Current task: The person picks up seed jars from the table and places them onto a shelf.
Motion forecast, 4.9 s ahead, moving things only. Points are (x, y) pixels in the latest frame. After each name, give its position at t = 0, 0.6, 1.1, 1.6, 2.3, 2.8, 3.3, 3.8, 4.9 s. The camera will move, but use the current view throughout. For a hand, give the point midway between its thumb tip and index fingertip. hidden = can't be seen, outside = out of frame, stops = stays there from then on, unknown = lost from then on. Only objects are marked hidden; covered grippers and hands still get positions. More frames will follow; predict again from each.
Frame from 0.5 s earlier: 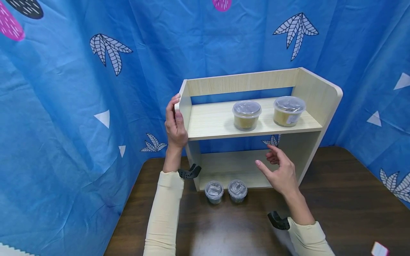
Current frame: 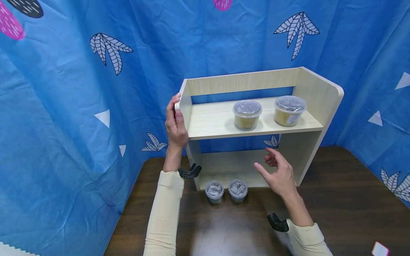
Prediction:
right hand: (262, 157) (259, 160) (256, 164) (254, 167) (253, 171) (251, 174) (250, 178) (248, 181) (244, 187)

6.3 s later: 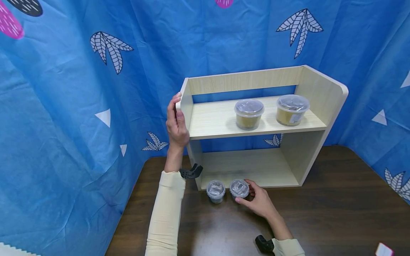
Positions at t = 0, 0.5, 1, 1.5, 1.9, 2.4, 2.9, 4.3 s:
small clear lidded seed jar: (240, 190) (240, 190) (240, 190) (240, 190) (241, 189) (242, 186) (245, 182) (255, 175)
right hand: (241, 191) (241, 191) (241, 191) (241, 191) (242, 190) (244, 187) (247, 184) (258, 175)

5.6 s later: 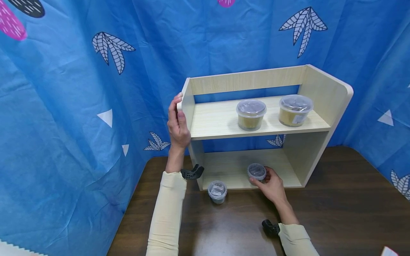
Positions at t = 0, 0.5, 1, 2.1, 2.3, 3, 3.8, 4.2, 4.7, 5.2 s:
right hand: (259, 174) (259, 174) (261, 175) (264, 185) (262, 186) (256, 189) (247, 191) (241, 193) (235, 194) (232, 194)

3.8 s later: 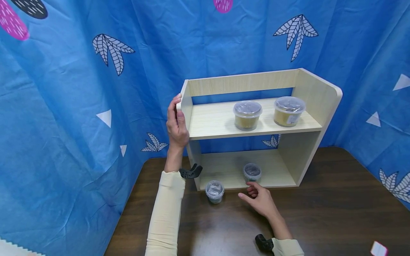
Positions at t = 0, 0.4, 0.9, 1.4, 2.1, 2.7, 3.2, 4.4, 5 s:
right hand: (243, 190) (238, 192) (232, 193) (229, 193) (225, 192) (220, 193) (218, 194) stops

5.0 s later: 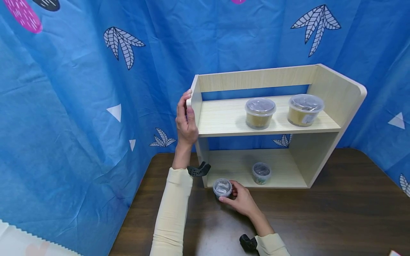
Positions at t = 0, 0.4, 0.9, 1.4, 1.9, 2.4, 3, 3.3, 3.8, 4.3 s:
small clear lidded seed jar: (222, 189) (224, 187) (227, 183) (231, 180) (234, 176) (234, 174) stops
right hand: (224, 192) (225, 190) (229, 187) (232, 183) (236, 178) stops

